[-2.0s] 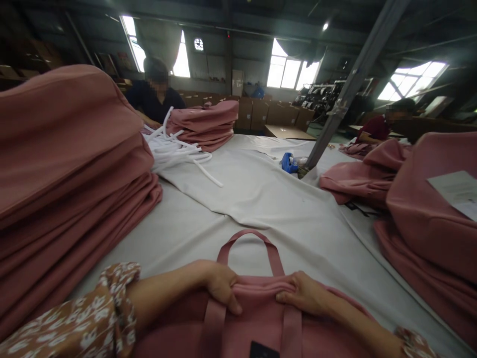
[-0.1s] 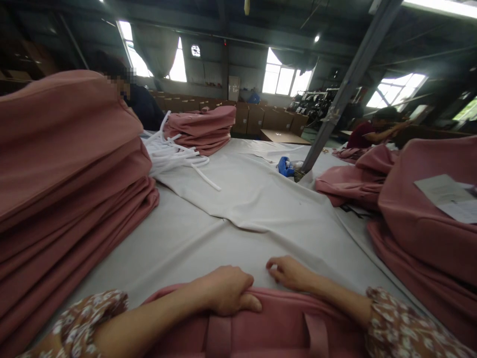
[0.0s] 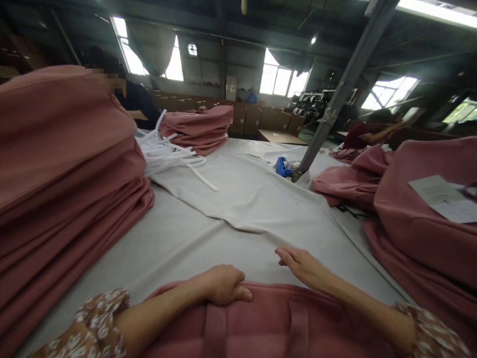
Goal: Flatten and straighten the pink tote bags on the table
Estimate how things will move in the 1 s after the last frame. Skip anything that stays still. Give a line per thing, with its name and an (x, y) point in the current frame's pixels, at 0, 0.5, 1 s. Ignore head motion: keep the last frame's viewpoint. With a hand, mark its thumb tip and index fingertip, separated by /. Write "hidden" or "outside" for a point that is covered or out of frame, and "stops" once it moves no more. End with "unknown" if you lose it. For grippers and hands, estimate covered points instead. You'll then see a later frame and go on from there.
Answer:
pink tote bag with paper tags: (257, 326) (250, 323) (249, 317)
left hand: (255, 296)/(241, 291) (234, 275)/(226, 281) (234, 259)/(229, 266)
right hand: (274, 256)/(271, 265) (280, 270)/(279, 278) (282, 267)/(276, 267)

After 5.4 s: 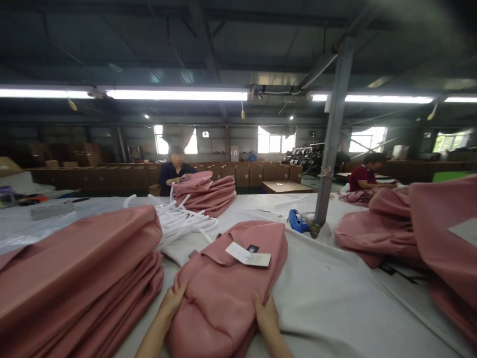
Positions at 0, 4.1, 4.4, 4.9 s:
pink tote bag with paper tags: (449, 227) outside hidden hidden

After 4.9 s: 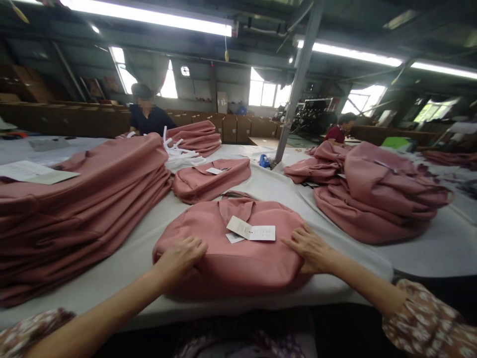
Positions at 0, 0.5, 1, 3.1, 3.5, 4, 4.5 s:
pink tote bag with paper tags: (233, 247) (239, 242) (240, 243) (232, 233) (234, 233) (244, 239) (246, 246)
left hand: (195, 266)/(201, 254) (182, 253)/(191, 254) (176, 261)/(183, 262) (235, 256)/(255, 254) (234, 260)/(255, 255) (187, 258)/(213, 248) (189, 278)/(209, 263)
right hand: (299, 268)/(286, 244) (306, 244)/(304, 244) (307, 250)/(303, 249) (278, 274)/(267, 258) (300, 246)/(291, 229) (305, 249)/(292, 243) (310, 292)/(296, 271)

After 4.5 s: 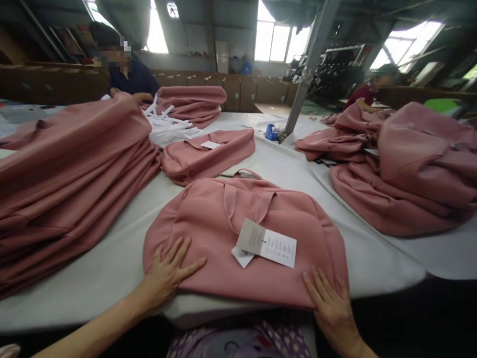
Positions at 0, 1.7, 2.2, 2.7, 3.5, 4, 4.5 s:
pink tote bag with paper tags: (246, 241) (226, 223) (242, 219) (246, 205) (225, 233) (248, 232) (251, 227)
right hand: (322, 298)/(307, 276) (334, 225)/(332, 222) (317, 237)/(321, 233) (327, 240)/(319, 236) (311, 221)/(312, 207) (296, 232)/(291, 217) (297, 232)/(292, 222)

